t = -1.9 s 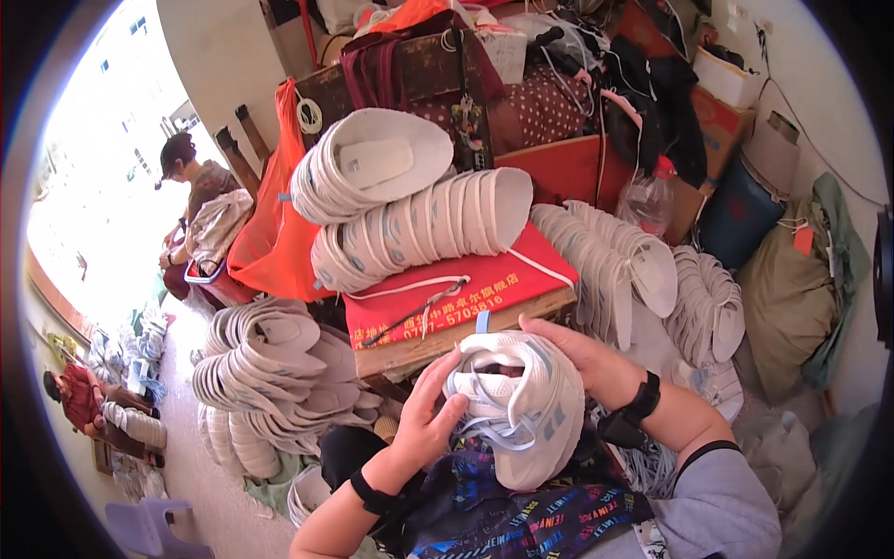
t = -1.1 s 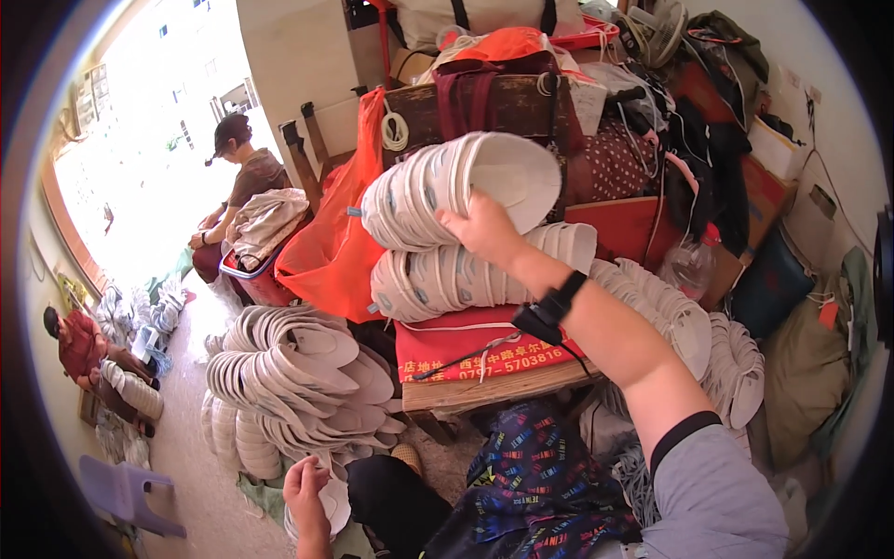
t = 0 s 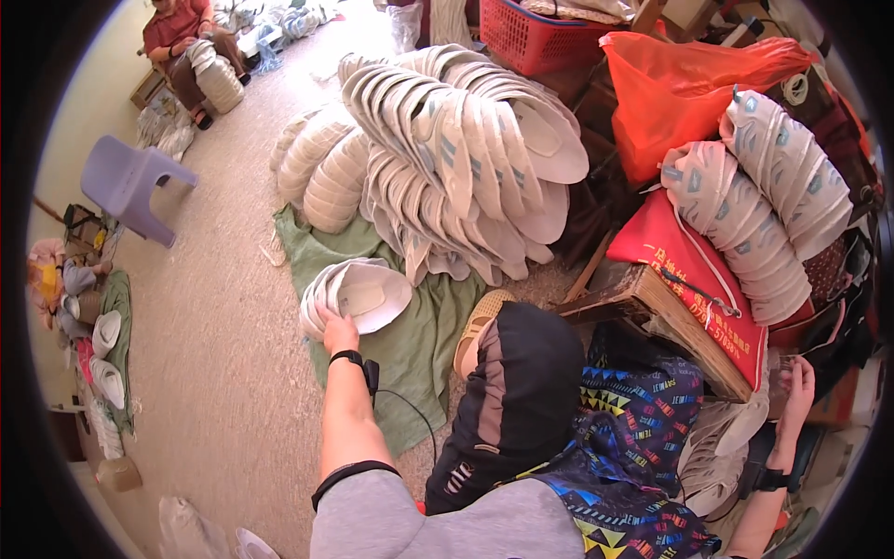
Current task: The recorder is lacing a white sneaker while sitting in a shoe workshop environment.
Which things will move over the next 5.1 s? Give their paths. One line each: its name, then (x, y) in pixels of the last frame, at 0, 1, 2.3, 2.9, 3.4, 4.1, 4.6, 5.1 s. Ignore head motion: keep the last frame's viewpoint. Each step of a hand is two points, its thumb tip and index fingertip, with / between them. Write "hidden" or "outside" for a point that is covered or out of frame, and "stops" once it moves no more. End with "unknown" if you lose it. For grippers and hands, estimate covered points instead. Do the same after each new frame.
white sneaker upper with blue stripes: (367, 295) (658, 414) (662, 412) (664, 412) (671, 410) stops
light blue shoelace: hidden hidden hidden (636, 463) (720, 441) (687, 434) (661, 438) (655, 446)
left hand: (347, 315)/(313, 302) (654, 371)/(665, 312) (660, 397)/(666, 342) (658, 404)/(663, 346) (710, 462)/(718, 430) (664, 430)/(651, 441) (659, 440)/(644, 451) (654, 442)/(641, 457)
right hand: (798, 363)/(796, 356) (696, 350)/(655, 342) (664, 436)/(653, 438) (639, 457)/(641, 459) (720, 460)/(724, 453) (739, 441)/(742, 438) (669, 446)/(670, 433) (664, 456)/(665, 448)

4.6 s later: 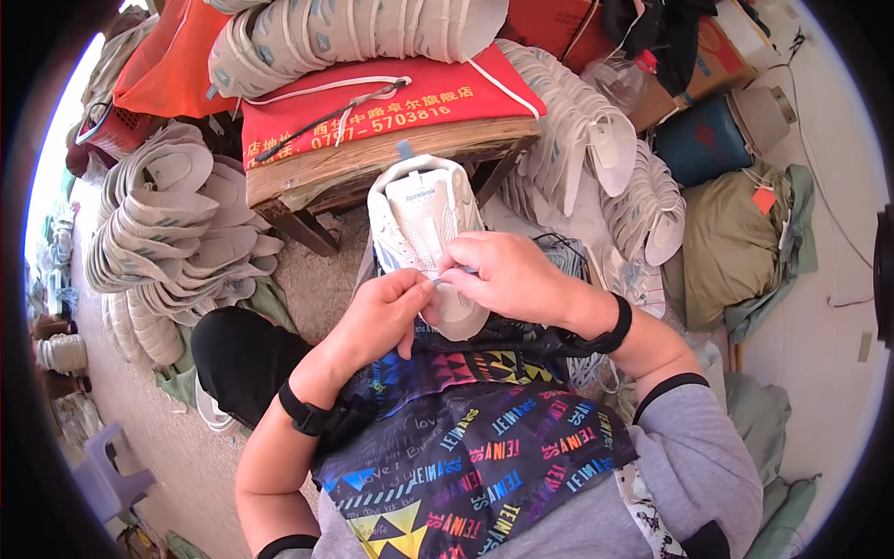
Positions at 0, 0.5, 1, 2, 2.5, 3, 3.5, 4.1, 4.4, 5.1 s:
light blue shoelace: (436, 277) (428, 294) (449, 265) (448, 262) (453, 259) (449, 263) (450, 260) (388, 273) (405, 276) (411, 267)
left hand: (429, 283)/(435, 303) (420, 292)/(432, 314) (431, 271)/(439, 278) (425, 275)/(433, 265) (422, 270)/(428, 260) (416, 270)/(419, 255) (422, 272)/(424, 251) (116, 382)/(114, 373) (121, 461)/(126, 461) (170, 288)/(171, 264)
right hand: (455, 277)/(447, 262) (446, 297)/(443, 287) (468, 261)/(468, 254) (463, 259)/(464, 255) (463, 259)/(466, 252) (454, 266)/(460, 257) (445, 262)/(453, 254) (541, 251)/(540, 247) (611, 225)/(601, 214) (607, 235)/(606, 224)

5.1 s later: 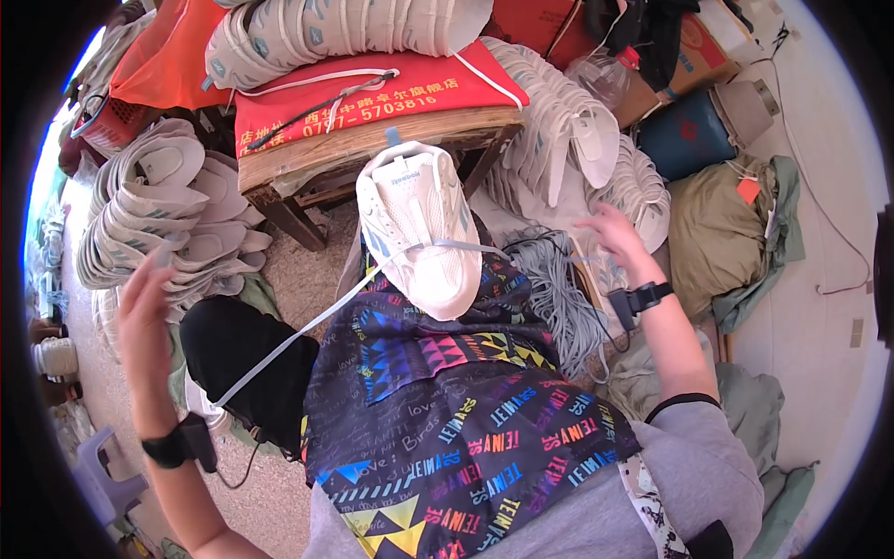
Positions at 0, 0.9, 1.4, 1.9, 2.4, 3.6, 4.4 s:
light blue shoelace: (398, 254) (420, 251) (425, 251) (423, 255) (429, 247) (447, 232) (399, 239)
left hand: (158, 280)/(159, 256) (392, 259)/(381, 277) (398, 267)/(398, 243) (394, 273)/(391, 254) (395, 265)/(390, 253) (440, 236)/(436, 211) (401, 193)/(391, 178)
right hand: (593, 223)/(592, 212) (460, 238)/(464, 242) (453, 241)/(464, 242) (450, 244)/(437, 213) (461, 238)/(437, 211) (463, 250)/(463, 224) (430, 223)/(436, 220)

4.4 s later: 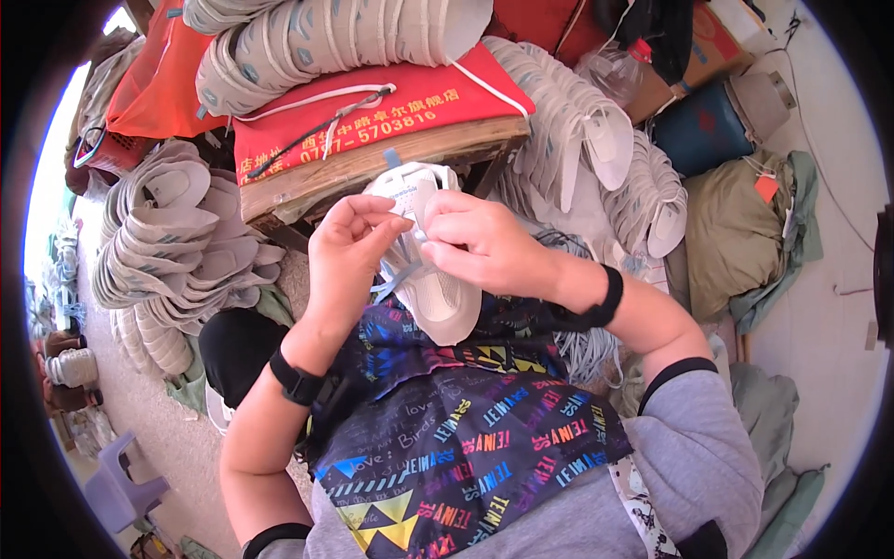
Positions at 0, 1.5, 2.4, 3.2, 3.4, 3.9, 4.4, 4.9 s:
white sneaker upper with blue stripes: (426, 252) (411, 238) (421, 252) stops
light blue shoelace: (402, 266) (505, 189) (402, 264) (410, 263) (399, 267) (306, 190) (293, 198) (420, 259)
left hand: (402, 219)/(393, 203) (446, 272)/(477, 287) (385, 301)/(374, 304) (373, 271)/(364, 302) (317, 220)/(326, 286) (123, 38)/(126, 69) (121, 154)/(162, 110) (114, 346)/(112, 335)

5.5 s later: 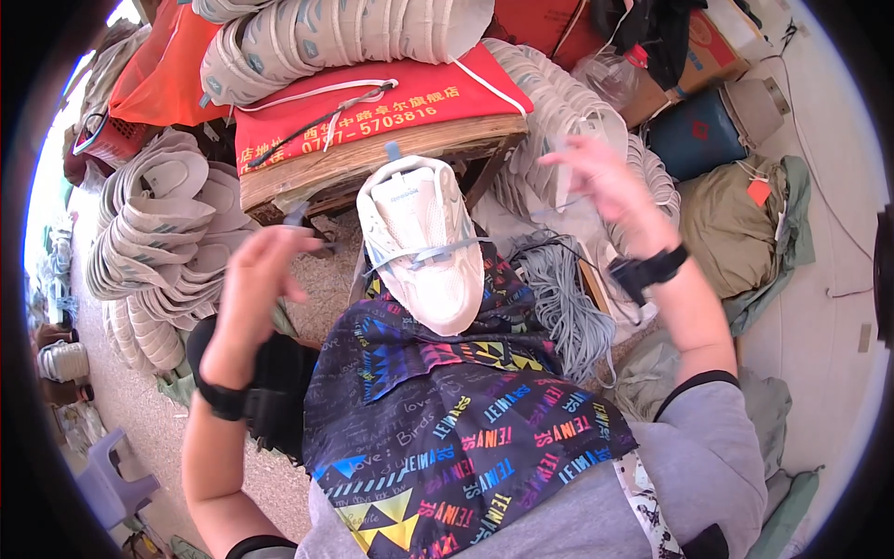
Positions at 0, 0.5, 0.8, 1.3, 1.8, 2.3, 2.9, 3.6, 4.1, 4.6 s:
light blue shoelace: (426, 253) (430, 261) (431, 261) (435, 257) (426, 262) (428, 258) (425, 257) (418, 252) (416, 254) (530, 182)
left hand: (281, 233)/(296, 236) (398, 270)/(397, 281) (397, 265)/(397, 281) (401, 264)/(383, 268) (389, 276)/(391, 247) (397, 271)/(387, 259) (402, 237)/(404, 249) (389, 208)/(374, 172) (379, 197)/(381, 162) (475, 263)/(476, 322)
right hand: (566, 153)/(558, 145) (466, 250)/(469, 253) (469, 253)/(472, 249) (471, 247)/(476, 247) (460, 249)/(463, 238) (461, 243)/(447, 222) (431, 238)/(439, 238) (403, 200)/(395, 195) (388, 186)/(377, 182) unknown

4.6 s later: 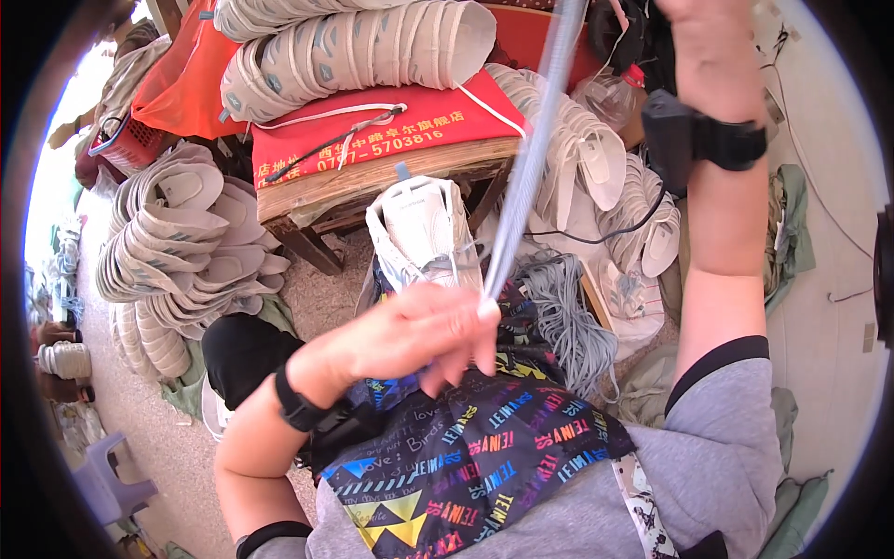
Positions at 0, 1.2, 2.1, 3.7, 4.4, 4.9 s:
light blue shoelace: (520, 196) (378, 172) (406, 244) (364, 219) (439, 257) (433, 262)
left hand: (474, 271)/(477, 329) (236, 3)/(236, 84) (406, 288)/(398, 282) (257, 12)/(267, 111) (138, 303)/(136, 302) (200, 256)/(205, 250)
right hand: outside (462, 337)/(449, 323) (459, 274)/(453, 269) (408, 275)/(405, 258) (600, 134)/(610, 154) (653, 151)/(644, 150)

